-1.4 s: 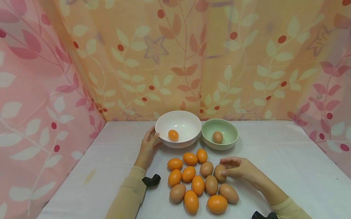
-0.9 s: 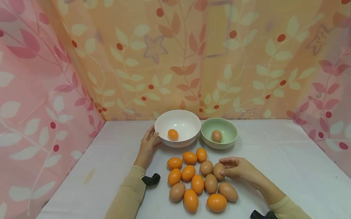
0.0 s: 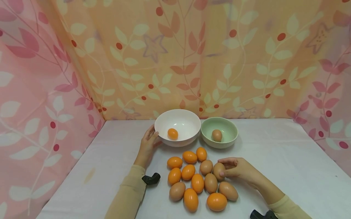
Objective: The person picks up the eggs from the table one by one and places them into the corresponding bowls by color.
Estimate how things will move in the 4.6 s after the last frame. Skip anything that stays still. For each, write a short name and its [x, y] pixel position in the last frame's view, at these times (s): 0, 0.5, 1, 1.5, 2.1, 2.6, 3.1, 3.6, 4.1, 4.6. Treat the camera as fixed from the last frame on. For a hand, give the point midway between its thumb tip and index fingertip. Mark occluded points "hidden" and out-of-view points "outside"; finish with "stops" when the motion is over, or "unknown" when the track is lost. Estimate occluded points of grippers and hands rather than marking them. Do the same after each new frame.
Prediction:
brown egg: [219, 172] [219, 171] [220, 169] [223, 162] [224, 147] [222, 136] [219, 131] [216, 129] [212, 125] [213, 124]
right hand: [219, 169] [218, 169] [219, 166] [223, 159] [224, 144] [222, 133] [219, 128] [216, 125] [212, 121] [213, 121]

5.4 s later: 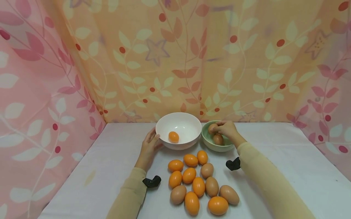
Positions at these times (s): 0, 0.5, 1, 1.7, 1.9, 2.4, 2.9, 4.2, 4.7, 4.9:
right hand: [214, 126] [213, 129] [212, 131] [213, 131] [214, 130] [210, 139] [206, 150] [201, 158] stops

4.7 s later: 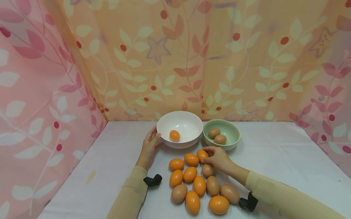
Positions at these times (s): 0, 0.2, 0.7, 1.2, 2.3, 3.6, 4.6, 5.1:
orange egg: [203, 156] [203, 156] [204, 153] [202, 145] [190, 130] [181, 123] [180, 126] [180, 128]
right hand: [201, 157] [201, 157] [203, 153] [201, 145] [188, 129] [180, 122] [179, 125] [179, 128]

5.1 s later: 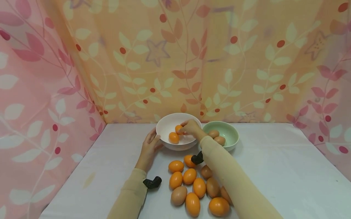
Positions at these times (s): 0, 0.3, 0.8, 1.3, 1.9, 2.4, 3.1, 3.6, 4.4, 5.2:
orange egg: [190, 161] [190, 161] [190, 161] [190, 161] [190, 161] [190, 161] [190, 161] [191, 161] [190, 161] [188, 149]
right hand: [178, 129] [179, 131] [179, 132] [177, 125] [187, 138] [191, 148] [192, 154] [192, 157] [189, 161] [188, 148]

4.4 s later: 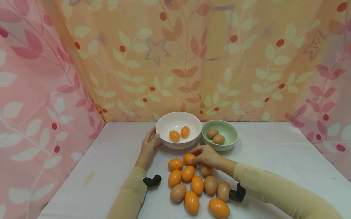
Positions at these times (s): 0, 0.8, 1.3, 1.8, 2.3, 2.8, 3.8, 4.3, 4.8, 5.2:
orange egg: [190, 159] [188, 148] [184, 139] [180, 129] [178, 124] [177, 124] [172, 124] [171, 125] [170, 128] [170, 130]
right hand: [189, 159] [188, 147] [184, 136] [179, 128] [178, 123] [177, 122] [172, 122] [170, 124] [170, 128] [169, 130]

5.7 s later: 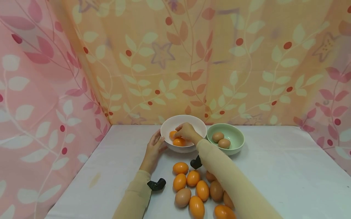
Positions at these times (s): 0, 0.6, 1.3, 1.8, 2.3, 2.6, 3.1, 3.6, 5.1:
brown egg: [211, 176] [211, 176] [211, 176] [211, 176] [211, 176] [211, 176] [213, 174] [213, 174] [215, 147]
right hand: [173, 133] [184, 133] [211, 145] [217, 155] [216, 160] [215, 164] [213, 169] [211, 172] [215, 145]

